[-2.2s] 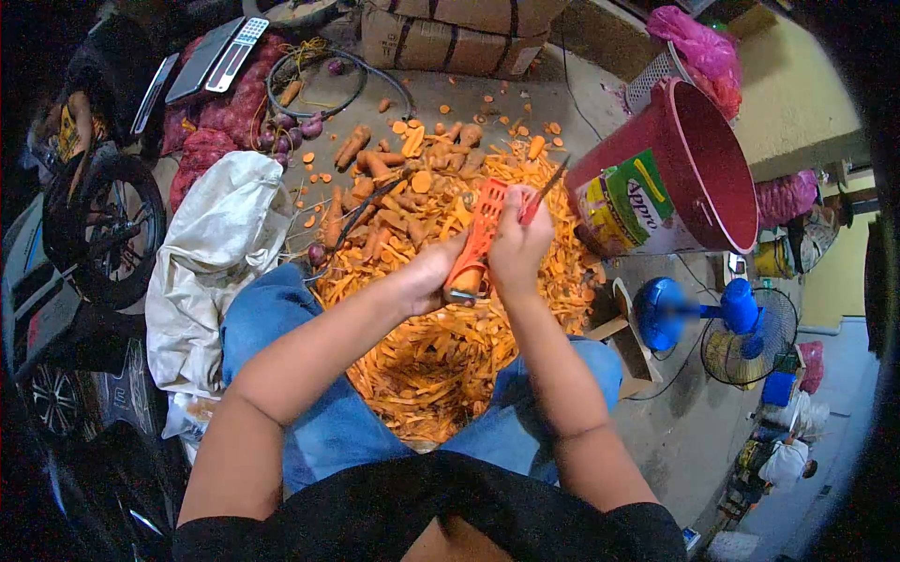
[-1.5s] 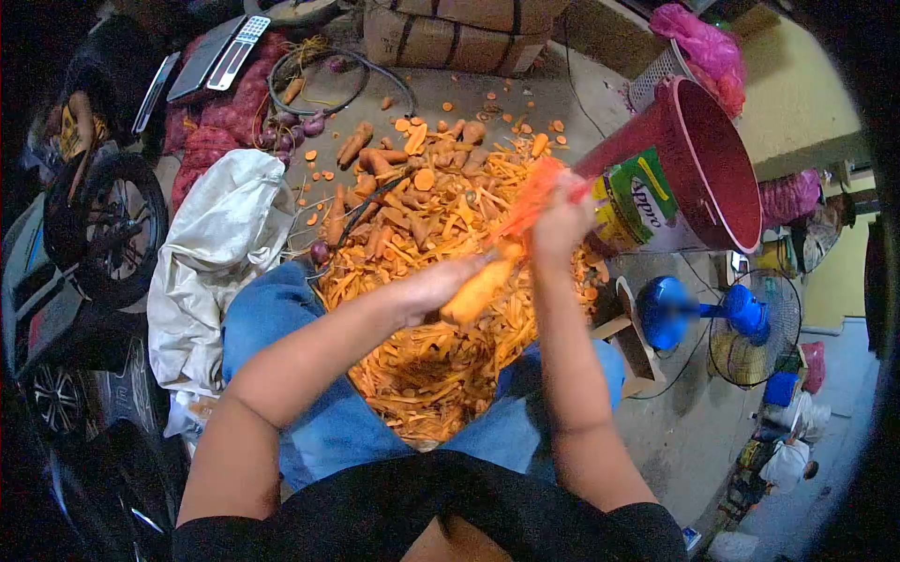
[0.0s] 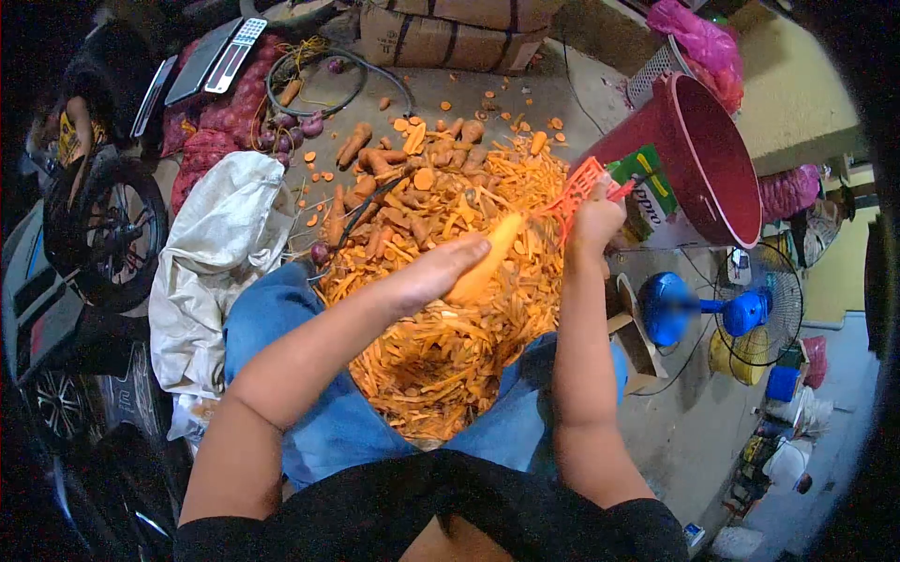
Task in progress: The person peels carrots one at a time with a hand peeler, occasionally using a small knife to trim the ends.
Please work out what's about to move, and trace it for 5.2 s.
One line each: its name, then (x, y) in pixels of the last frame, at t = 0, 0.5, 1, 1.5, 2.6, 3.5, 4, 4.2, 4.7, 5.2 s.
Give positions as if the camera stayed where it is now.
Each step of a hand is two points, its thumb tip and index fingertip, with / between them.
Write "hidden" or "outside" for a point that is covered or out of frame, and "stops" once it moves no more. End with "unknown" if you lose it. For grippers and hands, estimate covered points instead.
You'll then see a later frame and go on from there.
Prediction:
orange plastic hand peeler: (574, 195) (489, 256) (498, 281) (475, 267) (476, 264) (582, 219) (612, 220) (603, 221) (589, 214) (584, 210)
small red-handled knife: (627, 187) (498, 211) (497, 231) (499, 194) (481, 219) (644, 186) (672, 187) (653, 179) (632, 176) (616, 179)
thick carrot: (485, 260) (453, 216) (459, 236) (453, 216) (458, 208) (567, 155) hidden hidden hidden hidden
left hand: (486, 241)/(498, 246) (457, 242)/(444, 215) (479, 271)/(471, 240) (460, 232)/(456, 193) (450, 237)/(448, 198) (448, 235)/(431, 182) (437, 243)/(426, 228) (411, 236)/(405, 241) (451, 198)/(435, 184) (491, 180)/(502, 174)
right hand: (606, 175)/(594, 183) (488, 230)/(487, 226) (479, 241)/(481, 251) (466, 209)/(456, 200) (482, 236)/(484, 236) (619, 178)/(593, 184) (644, 184)/(627, 179) (622, 178)/(619, 180) (607, 176)/(600, 186) (597, 177)/(592, 190)

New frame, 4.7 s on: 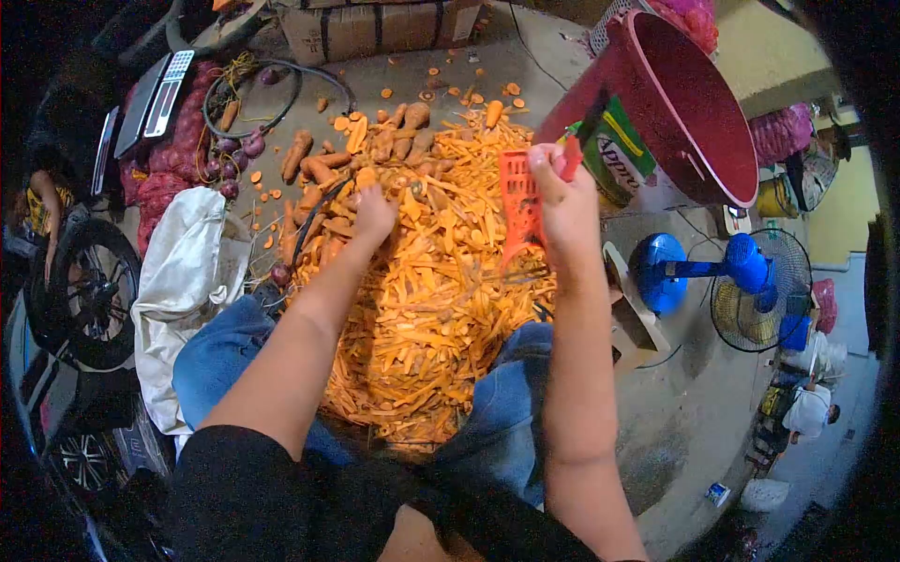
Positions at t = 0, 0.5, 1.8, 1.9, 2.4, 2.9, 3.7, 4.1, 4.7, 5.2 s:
orange plastic hand peeler: (520, 207) (516, 201) (395, 248) (381, 255) (496, 176) (476, 179) (426, 210) (532, 172) (474, 187) (511, 177)
small red-handled knife: (574, 145) (556, 151) (467, 173) (451, 180) (569, 155) (544, 157) (517, 172) (612, 164) (561, 162) (602, 163)
long tapered carrot: hidden hidden (369, 277) (384, 300) (396, 290) (405, 311) (382, 264) (403, 291) (389, 273) (388, 265)
left hand: (390, 198)/(371, 186) (436, 168)/(449, 158) (349, 254)/(380, 262) (367, 259)/(396, 271) (374, 262)/(409, 278) (390, 280)/(424, 296) (369, 239)/(400, 245) (394, 266)/(426, 284) (384, 248)/(417, 262) (372, 241)/(406, 250)
right hand: (537, 152)/(532, 166) (528, 154)/(526, 171) (416, 187)/(404, 207) (408, 192)/(401, 210) (533, 136)/(512, 161) (516, 144)/(503, 156) (473, 160)/(453, 172) (580, 145)/(559, 148) (512, 150)/(500, 161) (551, 144)/(534, 159)

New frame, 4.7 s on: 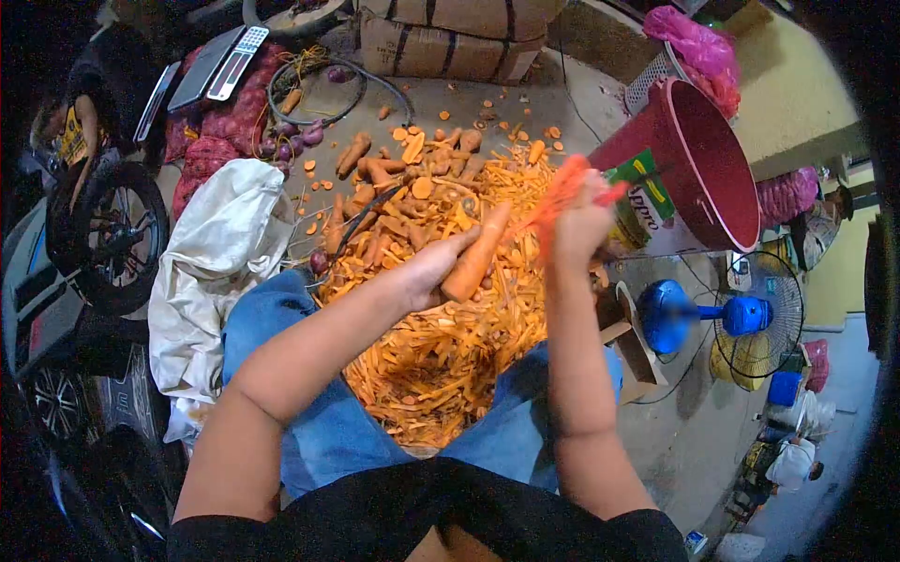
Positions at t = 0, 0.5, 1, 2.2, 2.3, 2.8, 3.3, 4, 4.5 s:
orange plastic hand peeler: (558, 197) (583, 195) (595, 192) (516, 212) (478, 235) (493, 228) (540, 201) (481, 228) (522, 210)
small red-handled knife: (622, 188) (646, 193) (657, 197) (584, 194) (539, 196) (561, 196) (606, 189) (544, 193) (589, 193)
left hand: (479, 231)/(499, 249) (471, 223)/(494, 238) (487, 244)/(507, 255) (475, 226)/(497, 244) (472, 219)/(499, 234) (473, 222)/(497, 237) (466, 220)/(492, 229) (471, 220)/(496, 236) (475, 226)/(495, 246)
right hand: (590, 174)/(579, 181) (615, 176)/(600, 185) (629, 177)/(611, 186) (561, 177)/(545, 189) (528, 186)/(517, 199) (542, 184)/(526, 194) (579, 173)/(563, 182) (535, 183)/(520, 192) (562, 175)/(552, 182)

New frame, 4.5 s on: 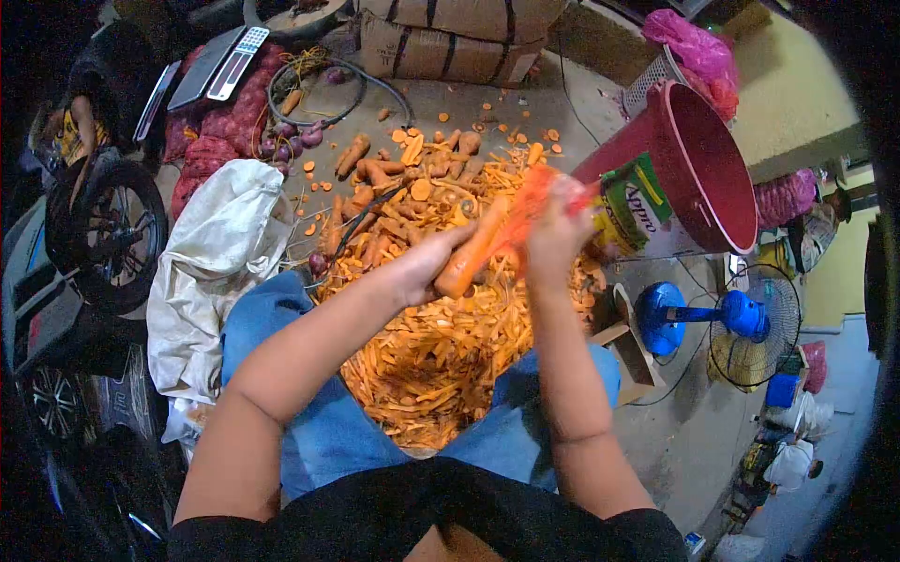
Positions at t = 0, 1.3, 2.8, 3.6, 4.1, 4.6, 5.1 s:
orange plastic hand peeler: (522, 212) (476, 237) (539, 200) (487, 226) (582, 194) (597, 199) (587, 190)
small red-handled knife: (588, 195) (533, 201) (602, 189) (551, 192) (641, 193) (651, 200) (643, 192)
long tapered carrot: (472, 250) (468, 273) (461, 234) (470, 258) (479, 262) (497, 275) (499, 280)
left hand: (475, 228)/(494, 247) (476, 231)/(498, 244) (457, 211)/(483, 223) (470, 223)/(495, 234) (481, 242)/(498, 260) (493, 252)/(510, 268) (499, 257)/(516, 267)
right hand: (562, 178)/(551, 185) (520, 191)/(509, 202) (572, 173)/(560, 183) (533, 181)/(520, 195) (615, 177)/(599, 186) (620, 183)/(609, 186) (623, 176)/(609, 173)

